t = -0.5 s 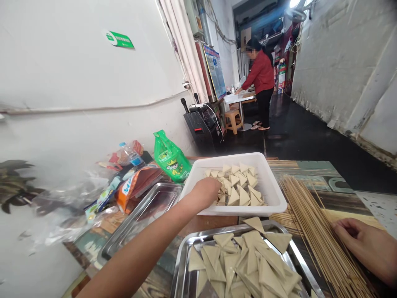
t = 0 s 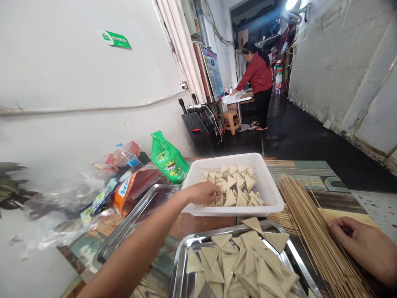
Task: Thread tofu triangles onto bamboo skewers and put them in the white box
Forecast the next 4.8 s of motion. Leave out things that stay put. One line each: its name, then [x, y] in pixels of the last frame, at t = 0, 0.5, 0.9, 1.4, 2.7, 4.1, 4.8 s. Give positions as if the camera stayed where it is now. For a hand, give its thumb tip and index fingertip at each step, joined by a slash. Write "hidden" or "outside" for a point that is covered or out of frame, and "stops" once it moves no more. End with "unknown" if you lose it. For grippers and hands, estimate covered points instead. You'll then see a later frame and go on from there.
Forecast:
bamboo skewer: hidden hidden hidden [331, 199] [255, 291] [241, 290] outside
tofu triangle: hidden hidden hidden hidden hidden [202, 256] [209, 275]
left hand: [219, 199]/[219, 201] [219, 205]/[218, 210] [211, 203]/[215, 202] [211, 263]/[214, 248] [192, 249]/[198, 234] [202, 266]/[200, 243] [209, 265]/[212, 260]

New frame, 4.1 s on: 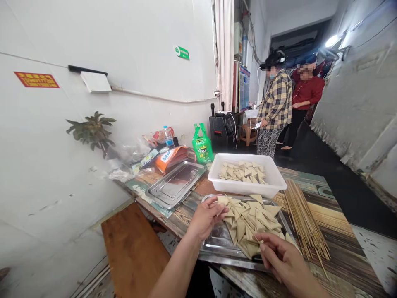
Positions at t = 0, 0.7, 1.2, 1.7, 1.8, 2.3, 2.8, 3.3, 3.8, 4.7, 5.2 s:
bamboo skewer: [244, 223] [243, 231] [249, 231] [242, 229] [243, 229] [244, 229] [247, 230] [247, 235] [241, 234] [253, 220] [252, 220]
tofu triangle: [223, 201] [226, 211] [233, 213] [223, 206] [225, 207] [228, 208] [233, 212] [235, 214] [217, 206] [257, 225] [256, 226]
left hand: [224, 204]/[221, 196] [228, 205]/[228, 206] [232, 204]/[232, 206] [221, 200]/[222, 202] [222, 201]/[223, 203] [224, 203]/[225, 204] [231, 208]/[233, 210] [230, 205]/[232, 206] [214, 201]/[214, 201] [231, 213]/[232, 203] [228, 214]/[233, 206]
right hand: [259, 242]/[252, 238] [255, 248]/[249, 238] [260, 242]/[252, 233] [259, 251]/[250, 243] [259, 251]/[250, 243] [260, 251]/[250, 243] [260, 251]/[250, 243] [258, 254]/[250, 247] [261, 259]/[251, 251] [266, 242]/[260, 239] [266, 241]/[257, 238]

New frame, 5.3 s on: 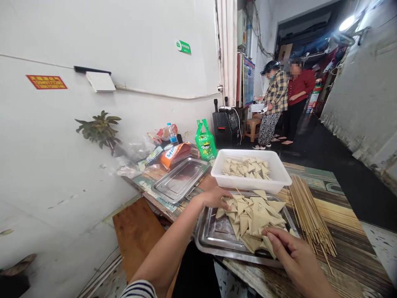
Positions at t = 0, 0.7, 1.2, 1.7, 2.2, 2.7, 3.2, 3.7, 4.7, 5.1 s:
bamboo skewer: [255, 214] [254, 216] [247, 217] [243, 221] [243, 220] [244, 219] [245, 219] [244, 221] [258, 214] [260, 214]
tofu triangle: [259, 220] [258, 222] [255, 226] [252, 233] [253, 233] [254, 232] [254, 232] [252, 232] [262, 221] [263, 218]
tofu triangle: hidden [219, 208] [216, 187] [215, 189] [216, 189] [218, 189] [224, 190] [224, 191] [253, 206] [255, 205]
left hand: [231, 208]/[236, 201] [220, 209]/[224, 204] [215, 191]/[218, 189] [214, 186]/[217, 186] [214, 186]/[216, 185] [215, 187]/[219, 185] [220, 188]/[225, 186] [220, 184]/[223, 186] [232, 196]/[231, 190] [227, 218]/[237, 203]
right hand: [268, 236]/[260, 232] [268, 235]/[260, 232] [266, 242]/[259, 237] [264, 247]/[258, 244] [264, 248]/[258, 243] [264, 248]/[258, 243] [265, 248]/[258, 241] [264, 250]/[258, 245] [270, 238]/[264, 233] [272, 234]/[265, 230]

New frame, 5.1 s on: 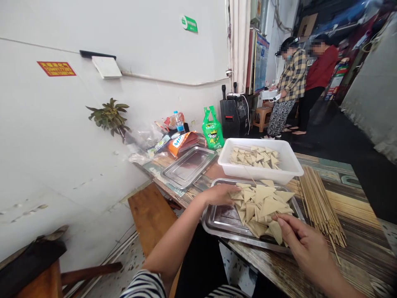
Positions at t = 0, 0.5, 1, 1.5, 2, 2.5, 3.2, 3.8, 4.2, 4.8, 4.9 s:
bamboo skewer: [267, 203] [266, 203] [262, 203] [250, 204] [250, 207] stops
tofu triangle: [270, 207] [269, 207] [267, 209] [260, 216] [259, 218] stops
tofu triangle: [262, 194] [261, 194] [258, 196] [250, 203] [249, 206] stops
tofu triangle: hidden [227, 196] [224, 180] [222, 179] [222, 182] [223, 187] [218, 181] [220, 181] [221, 182] [224, 181] [224, 181]
left hand: [234, 205]/[244, 191] [228, 202]/[231, 194] [223, 181]/[226, 178] [224, 181]/[220, 175] [223, 181]/[220, 175] [223, 185]/[220, 176] [224, 183]/[215, 169] [218, 176]/[220, 177] [219, 177]/[220, 178] [221, 176]/[223, 176] [222, 176]/[224, 177]
right hand: [279, 223]/[272, 219] [278, 222]/[272, 219] [276, 224]/[268, 221] [270, 230]/[263, 230] [270, 231]/[263, 230] [269, 229]/[260, 233] [269, 233]/[260, 229] [270, 239]/[264, 235] stops

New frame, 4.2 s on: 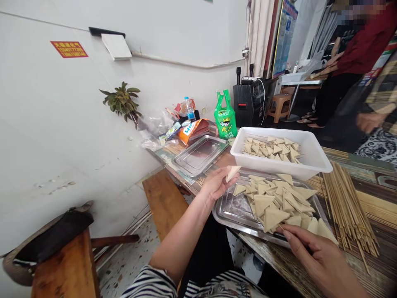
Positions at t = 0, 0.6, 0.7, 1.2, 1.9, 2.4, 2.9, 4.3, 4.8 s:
bamboo skewer: [261, 204] [263, 202] [264, 203] [264, 201] [264, 203] [266, 201] [268, 200] [273, 205] [333, 127]
tofu triangle: [273, 218] [274, 217] [274, 217] [274, 215] [274, 215] [276, 213] [277, 212] [283, 214] [345, 134]
tofu triangle: [262, 204] [263, 202] [264, 203] [263, 201] [263, 200] [266, 199] [267, 198] [268, 201] [328, 125]
tofu triangle: [233, 173] [236, 172] [237, 173] [240, 172] [242, 174] [247, 173] [257, 183] [255, 190] [310, 117]
left hand: [231, 167]/[232, 169] [234, 167]/[235, 168] [235, 167]/[236, 168] [238, 167]/[241, 168] [240, 169]/[243, 168] [246, 171]/[247, 169] [257, 180]/[254, 178] [258, 190]/[261, 192] [233, 183]/[238, 184]
right hand: [285, 235]/[277, 230] [286, 235]/[277, 228] [286, 234]/[277, 228] [286, 232]/[276, 226] [287, 229]/[276, 232] [288, 230]/[278, 225] [287, 228]/[275, 221] [299, 228]/[287, 224] [362, 135]/[351, 144]

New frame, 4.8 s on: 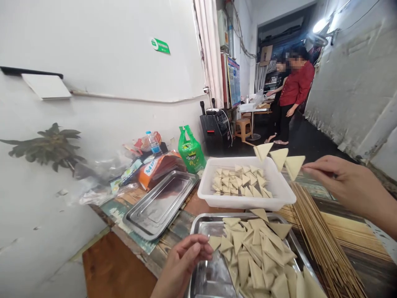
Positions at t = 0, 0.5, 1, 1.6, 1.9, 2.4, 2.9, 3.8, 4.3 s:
bamboo skewer: [283, 160] [241, 184] [237, 178] [243, 206] [248, 209] [240, 210] [233, 208] [237, 182] [248, 180]
tofu triangle: [294, 166] [247, 187] [244, 180] [254, 210] [260, 212] [252, 213] [246, 209] [243, 184] hidden
tofu triangle: [279, 158] [238, 185] [234, 180] [239, 206] [244, 208] [236, 204] [226, 203] [233, 182] hidden
tofu triangle: [263, 151] [227, 185] [224, 180] [222, 202] [219, 204] [212, 200] [210, 199] [223, 181] hidden
right hand: [306, 169]/[301, 175] [254, 185]/[255, 191] [250, 179]/[250, 183] [263, 213]/[259, 216] [271, 215]/[266, 218] [262, 216]/[255, 218] [258, 218]/[249, 218] [252, 182]/[254, 186] [266, 184]/[264, 184]

